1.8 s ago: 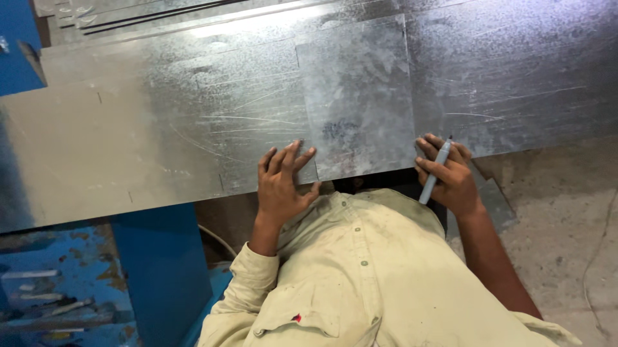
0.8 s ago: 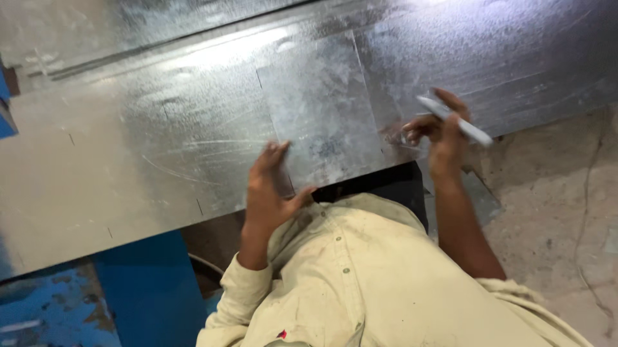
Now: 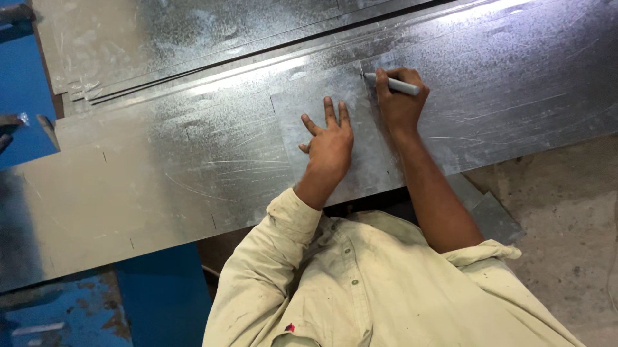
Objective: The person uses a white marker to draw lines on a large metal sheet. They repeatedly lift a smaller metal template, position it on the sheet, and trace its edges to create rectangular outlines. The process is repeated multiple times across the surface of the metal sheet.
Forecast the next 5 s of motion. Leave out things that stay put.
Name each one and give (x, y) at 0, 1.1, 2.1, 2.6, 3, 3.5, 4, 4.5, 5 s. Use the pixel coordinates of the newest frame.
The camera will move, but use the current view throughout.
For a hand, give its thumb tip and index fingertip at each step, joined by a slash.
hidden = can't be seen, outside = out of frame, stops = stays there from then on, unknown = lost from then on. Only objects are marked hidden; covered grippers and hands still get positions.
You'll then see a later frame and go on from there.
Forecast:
white marker pen: (393, 84) (382, 89) (418, 189) (410, 194) (412, 194) (428, 188) (451, 157) (459, 166) (387, 180)
small rectangular metal template: (334, 135) (333, 131) (329, 128) (327, 128) (328, 129) (328, 125) (308, 129) stops
long galvanized metal sheet: (267, 154) (267, 154) (267, 154) (267, 154) (267, 154) (267, 154) (235, 155) (220, 153) (207, 153)
left hand: (337, 145)/(342, 104) (336, 145)/(342, 101) (333, 147)/(343, 104) (331, 148)/(341, 105) (330, 151)/(342, 108) (331, 158)/(344, 121) (224, 225)/(236, 231) (219, 208)/(229, 207) (197, 247)/(189, 265)
right hand: (379, 71)/(385, 77) (371, 76)/(376, 77) (399, 173)/(407, 171) (395, 177)/(402, 177) (395, 177)/(402, 175) (407, 170)/(412, 165) (447, 157)/(432, 136) (445, 146)/(437, 137) (376, 168)/(371, 164)

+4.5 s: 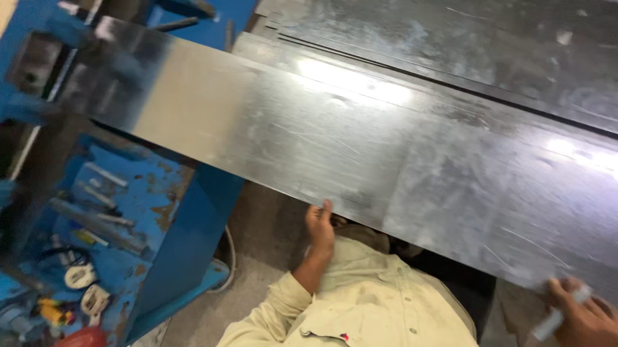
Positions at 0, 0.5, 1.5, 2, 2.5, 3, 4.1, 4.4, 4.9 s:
white marker pen: (560, 313) (502, 281) (505, 287) (514, 270) (510, 272) (510, 272) (527, 293) (527, 295) (521, 297)
small rectangular metal template: (452, 191) (452, 191) (476, 213) (479, 195) stops
left hand: (326, 198)/(332, 203) (292, 216)/(271, 225) (417, 214)/(417, 180) (411, 244)/(424, 200) (411, 238)/(426, 200) (411, 236)/(424, 198) stops
right hand: (556, 287)/(552, 273) (495, 264)/(495, 257) (467, 292)/(497, 254) (477, 270)/(505, 241) (477, 266)/(501, 246) (475, 265)/(500, 245) (502, 279)/(517, 266) (504, 277)/(511, 269) (504, 277)/(506, 278)

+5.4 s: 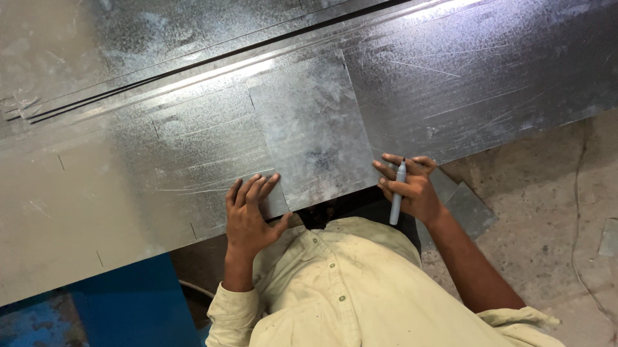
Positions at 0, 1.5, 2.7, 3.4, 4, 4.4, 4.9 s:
white marker pen: (398, 192) (382, 62) (375, 68) (413, 162) (410, 176) (436, 167) (458, 183)
small rectangular metal template: (314, 130) (326, 131) (317, 128) (323, 109) (331, 108) (327, 115) (140, 229)
long galvanized metal sheet: (202, 171) (202, 171) (202, 171) (202, 171) (202, 171) (202, 171) (216, 141)
left hand: (290, 209)/(266, 179) (327, 127)/(333, 84) (327, 129)/(331, 80) (319, 127)/(334, 82) (313, 125)/(337, 81) (320, 150)/(328, 117) (237, 212)/(252, 218)
right hand: (380, 183)/(383, 188) (361, 50)/(374, 64) (361, 52)/(371, 66) (400, 143)/(403, 151) (397, 154)/(402, 165) (417, 156)/(422, 144) (409, 123)/(402, 113)

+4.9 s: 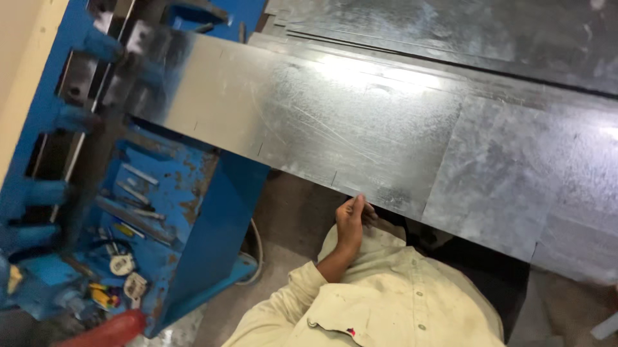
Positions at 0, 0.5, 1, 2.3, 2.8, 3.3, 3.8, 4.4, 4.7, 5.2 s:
white marker pen: (608, 325) (526, 264) (508, 259) (517, 242) (528, 259) (528, 260) (528, 255) (532, 261) stops
small rectangular metal template: (491, 178) (491, 178) (470, 134) (517, 154) (506, 155) (508, 154) (508, 152) (509, 154) stops
long galvanized metal sheet: (362, 137) (343, 134) (461, 161) (397, 145) stops
left hand: (362, 199)/(368, 212) (318, 194)/(327, 209) (390, 136)/(361, 115) (414, 221)/(426, 177) (414, 222)/(424, 178) (416, 221)/(424, 178) stops
right hand: (584, 233)/(585, 218) (524, 242)/(520, 244) (489, 248)/(501, 248) (482, 250)/(501, 217) (501, 249)/(513, 233) (500, 251)/(513, 234) (499, 251)/(513, 233) (502, 252)/(514, 239) stops

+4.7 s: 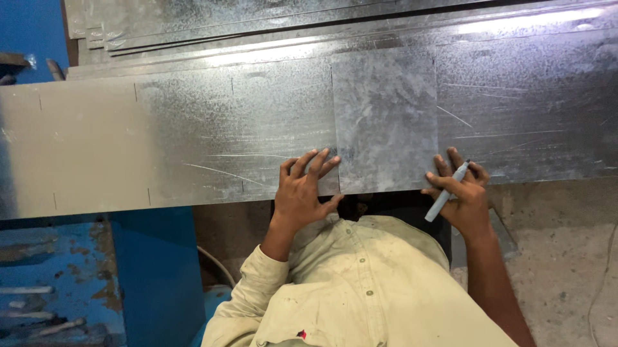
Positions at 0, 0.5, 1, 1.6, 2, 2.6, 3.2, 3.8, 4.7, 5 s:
white marker pen: (447, 192) (445, 193) (447, 192) (445, 196) (449, 196) (447, 201) (455, 199) (458, 198) stops
right hand: (423, 193)/(428, 179) (423, 192)/(427, 177) (423, 194)/(429, 178) (424, 199)/(429, 183) (429, 191)/(433, 187) (428, 193)/(431, 190) (435, 190)/(438, 189) (435, 189)/(439, 188) stops

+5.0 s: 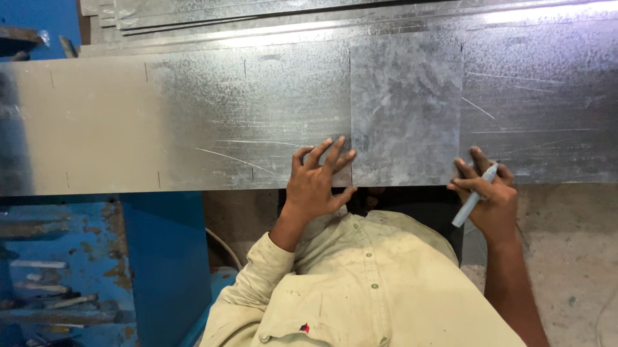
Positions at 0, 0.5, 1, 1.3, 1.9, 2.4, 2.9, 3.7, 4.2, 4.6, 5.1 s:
white marker pen: (475, 195) (476, 193) (468, 189) (565, 181) (509, 60) (508, 52) (508, 44) (529, 41) (527, 39) stops
small rectangular metal template: (406, 109) (405, 107) (403, 105) (416, 106) (416, 97) (418, 96) (428, 84) (417, 86) (435, 83) (434, 79) (430, 65)
left hand: (353, 185)/(353, 149) (353, 184)/(352, 148) (352, 179)/(349, 142) (365, 173)/(340, 124) (407, 154)/(428, 88) (409, 150)/(428, 85) (412, 140)/(433, 71) (411, 138)/(430, 70) (414, 117)/(433, 46) (409, 114)/(430, 47) (414, 123)/(435, 54)
right hand: (450, 183)/(457, 180) (449, 181)/(457, 180) (447, 179)/(453, 178) (557, 162)/(540, 155) (495, 43)/(497, 46) (499, 34)/(497, 42) (501, 28)/(502, 41) (503, 27)/(512, 24) unknown

